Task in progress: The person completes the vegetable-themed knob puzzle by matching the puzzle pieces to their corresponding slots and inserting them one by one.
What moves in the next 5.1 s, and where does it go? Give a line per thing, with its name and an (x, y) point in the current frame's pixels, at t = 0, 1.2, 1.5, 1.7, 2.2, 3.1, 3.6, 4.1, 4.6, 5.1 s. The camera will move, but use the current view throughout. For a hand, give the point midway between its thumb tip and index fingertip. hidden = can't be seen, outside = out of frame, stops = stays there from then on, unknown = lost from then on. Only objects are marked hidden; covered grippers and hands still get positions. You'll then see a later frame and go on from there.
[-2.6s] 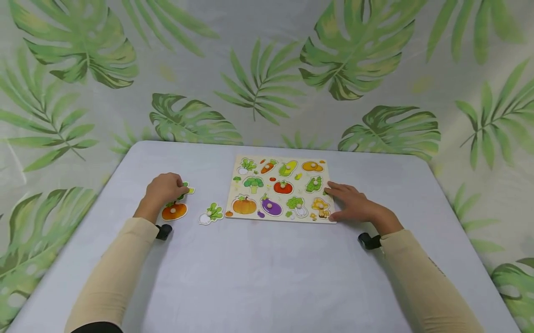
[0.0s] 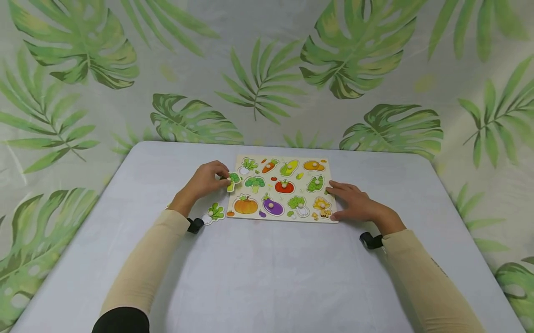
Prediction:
green broccoli puzzle piece: (231, 181) (253, 184) stops
left hand: (235, 181) (254, 183) (254, 183) (254, 183) (255, 183) (258, 183) (258, 182) (230, 184) (188, 210) (182, 212)

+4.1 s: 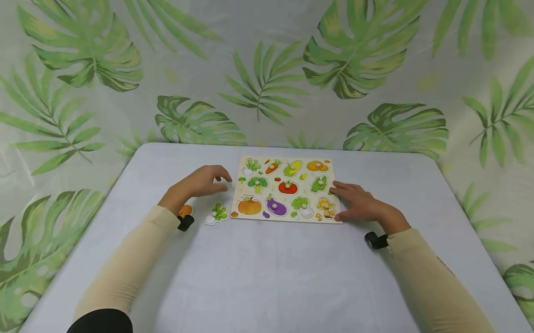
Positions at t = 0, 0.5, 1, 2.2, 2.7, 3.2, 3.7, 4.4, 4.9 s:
orange pumpkin puzzle piece: (184, 211) (184, 211) (180, 212) (208, 195) (231, 200) (247, 205) stops
left hand: (233, 185) (192, 210) (186, 212) (212, 196) (237, 201) (250, 205) stops

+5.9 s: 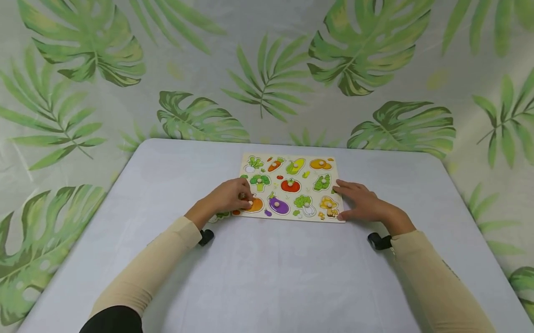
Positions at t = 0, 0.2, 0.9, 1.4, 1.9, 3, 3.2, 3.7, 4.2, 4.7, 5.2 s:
white radish puzzle piece with green leaves: (219, 214) (219, 214) (218, 212) (220, 211) (227, 191) (243, 166) (247, 167) (254, 167) stops
left hand: (256, 204) (250, 202) (221, 212) (222, 212) (231, 192) (245, 166) (248, 165) (258, 164) stops

